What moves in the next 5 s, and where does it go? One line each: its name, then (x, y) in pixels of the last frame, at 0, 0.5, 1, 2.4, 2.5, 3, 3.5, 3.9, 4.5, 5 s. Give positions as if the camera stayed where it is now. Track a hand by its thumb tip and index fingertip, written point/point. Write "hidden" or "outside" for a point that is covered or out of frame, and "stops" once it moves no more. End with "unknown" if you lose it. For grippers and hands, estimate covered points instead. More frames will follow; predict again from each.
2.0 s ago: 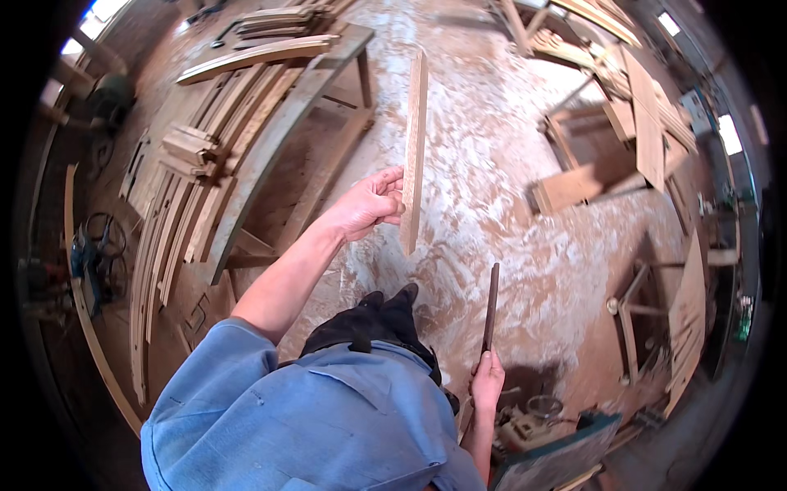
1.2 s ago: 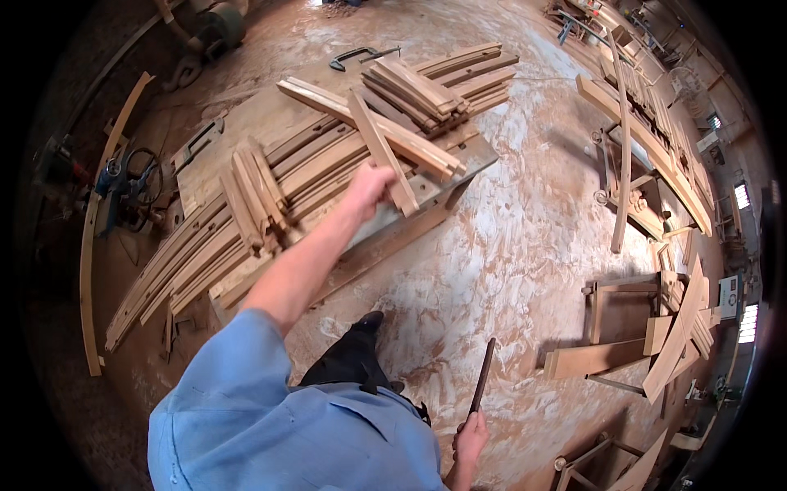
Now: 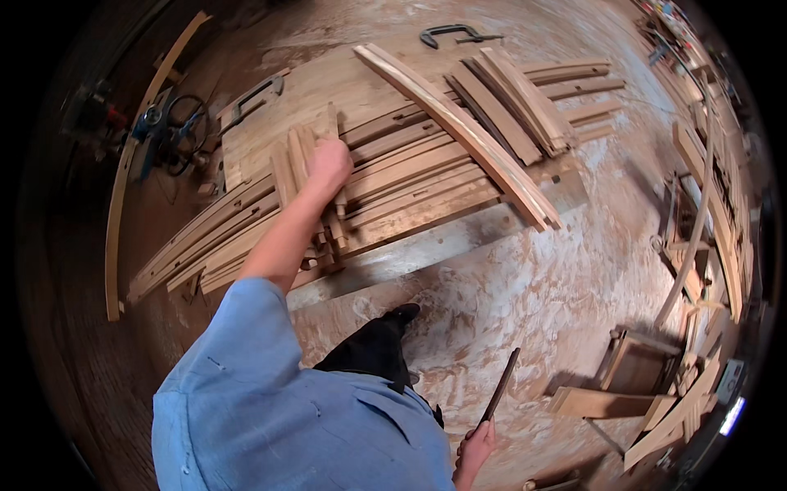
dark wooden push stick: (499, 390) (461, 447) outside outside outside outside outside outside outside outside
short wooden slat: (336, 160) (524, 345) outside outside outside outside outside outside outside outside
left hand: (339, 154)/(333, 151) (513, 336)/(527, 336) outside outside outside outside outside outside outside outside
right hand: (486, 423)/(488, 415) (433, 470)/(440, 460) outside outside outside outside outside outside outside outside

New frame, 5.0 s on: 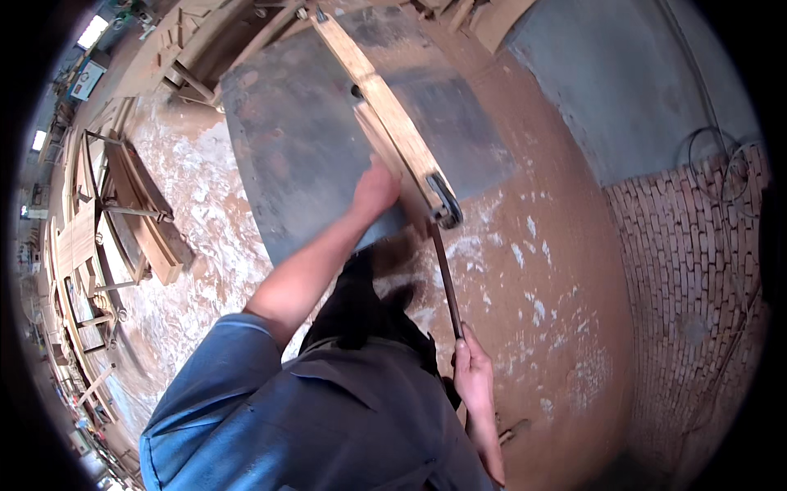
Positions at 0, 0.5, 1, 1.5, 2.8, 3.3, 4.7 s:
dark wooden push stick: (446, 282) (442, 268) (409, 200) (367, 126) (293, 315) (235, 387) (210, 419)
short wooden slat: (395, 166) (391, 156) (365, 112) (336, 68) (170, 368) (209, 483) hidden
left hand: (397, 173)/(373, 159) (392, 161)/(375, 155) (358, 109)/(344, 107) (332, 67)/(324, 67) (185, 382)/(180, 362) (206, 478)/(207, 475) outside
right hand: (460, 342)/(464, 324) (459, 316)/(462, 303) (427, 248)/(431, 237) (380, 154)/(387, 151) (325, 340)/(325, 327) (253, 404)/(266, 392) (211, 424)/(216, 415)

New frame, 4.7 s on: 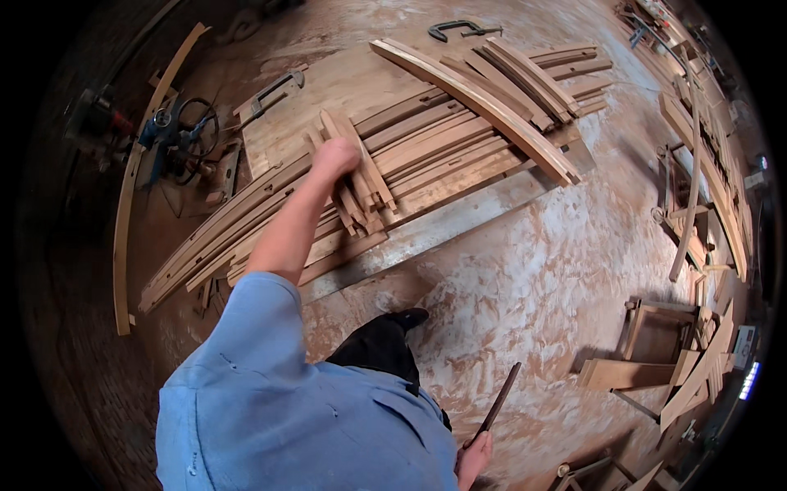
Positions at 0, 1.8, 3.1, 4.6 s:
dark wooden push stick: (499, 400) outside outside outside
short wooden slat: (346, 162) outside outside outside
left hand: (355, 154)/(342, 156) outside outside outside
right hand: (486, 433)/(483, 426) outside outside outside

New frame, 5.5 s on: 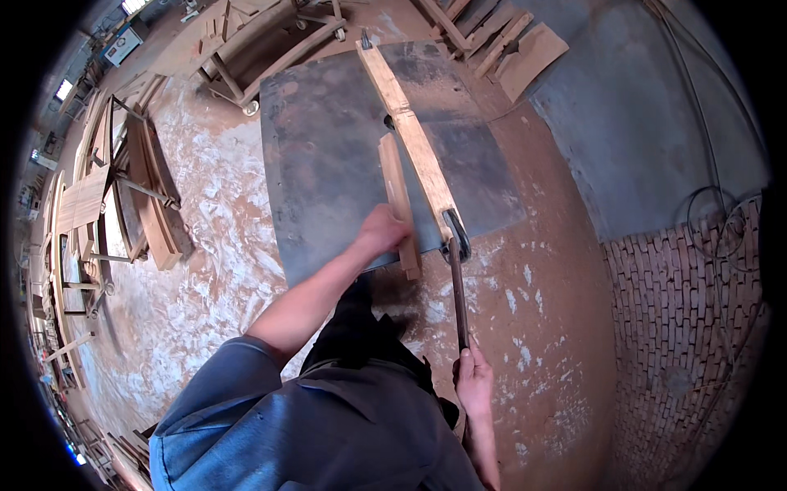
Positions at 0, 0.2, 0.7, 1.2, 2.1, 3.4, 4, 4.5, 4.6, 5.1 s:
dark wooden push stick: (459, 297) (458, 305) (448, 305) (426, 238) (441, 196) (452, 324) (437, 277) (413, 200) (407, 182) (380, 132)
short wooden slat: (400, 205) (414, 197) (414, 191) (394, 142) (356, 56) (423, 216) (405, 167) (382, 118) (378, 107) (360, 71)
left hand: (405, 226)/(401, 218) (419, 210)/(405, 197) (416, 208)/(394, 189) (392, 147)/(375, 138) (321, 94)/(328, 89) (422, 217)/(394, 191) (403, 169)/(377, 148) (382, 115)/(363, 108) (378, 104)/(363, 101) (374, 87)/(353, 81)
right hand: (464, 352)/(466, 335) (464, 358)/(466, 343) (463, 358)/(465, 345) (437, 285)/(441, 273) (454, 238)/(456, 226) (462, 374)/(465, 362) (448, 322)/(452, 308) (424, 241)/(430, 232) (418, 222)/(424, 212) (391, 162)/(398, 159)

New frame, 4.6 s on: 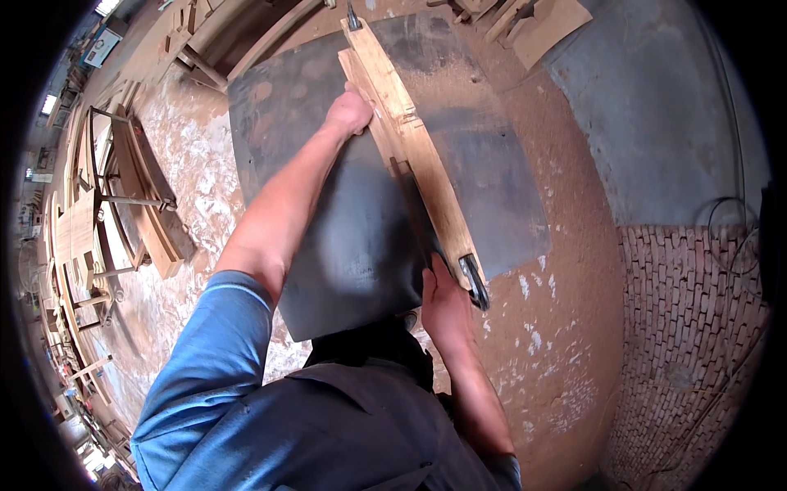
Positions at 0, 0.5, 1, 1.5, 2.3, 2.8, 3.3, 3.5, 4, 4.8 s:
dark wooden push stick: (414, 217) (378, 150) (395, 276) (271, 364) (204, 400) (187, 395) (187, 415) (188, 421) (186, 424) (232, 406)
short wooden slat: (373, 110) (345, 63) (249, 206) (190, 410) (194, 481) outside outside outside outside hidden
short wooden slat: hidden hidden hidden hidden hidden hidden hidden outside outside (169, 470)
left hand: (374, 101)/(354, 96) (367, 79)/(340, 70) (285, 259)/(298, 214) (236, 414)/(226, 387) (210, 471)/(205, 463) (207, 490)/(207, 489) (194, 484)/(197, 483) outside outside (172, 471)/(172, 464)
right hand: (429, 272)/(436, 253) (394, 194)/(402, 184) (413, 328)/(415, 310) (323, 408)/(309, 388) (219, 408)/(232, 414) (199, 399)/(209, 404) (195, 421)/(202, 426) (191, 425)/(199, 428) (188, 426)/(194, 429) (258, 427)/(272, 433)

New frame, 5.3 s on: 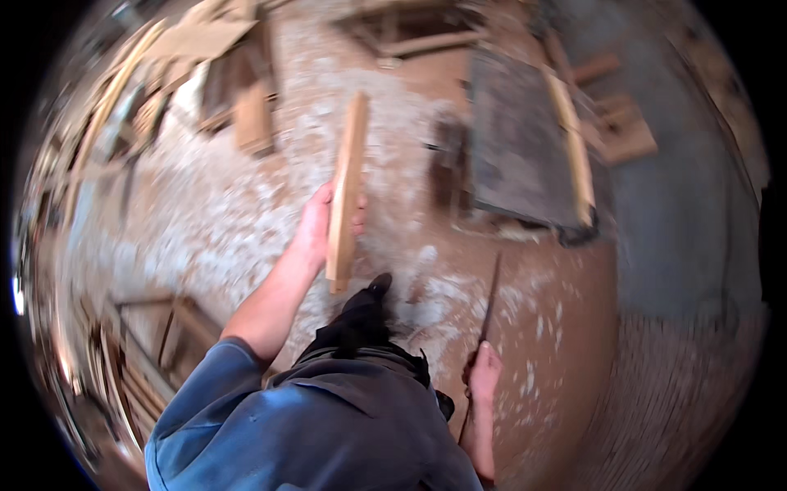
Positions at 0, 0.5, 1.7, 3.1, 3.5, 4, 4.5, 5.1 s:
dark wooden push stick: (489, 303) (562, 330) (562, 228) (581, 215) (598, 273) (562, 288) (561, 264) (565, 200)
short wooden slat: (347, 191) (554, 222) (548, 156) (540, 81) (556, 196) (552, 195) (551, 185) (542, 139)
left hand: (335, 180)/(360, 181) (552, 220)/(551, 209) (549, 155)/(538, 148) (524, 96)/(531, 95) (554, 179)/(559, 178) (553, 195)/(542, 178) (553, 185)/(539, 170) (543, 134)/(530, 126)
right hand: (482, 346)/(474, 359) (542, 361)/(529, 370) (566, 260)/(565, 255) (583, 245)/(581, 241) (594, 307)/(591, 301) (563, 330)/(560, 323) (564, 302)/(561, 297) (569, 229)/(567, 227)

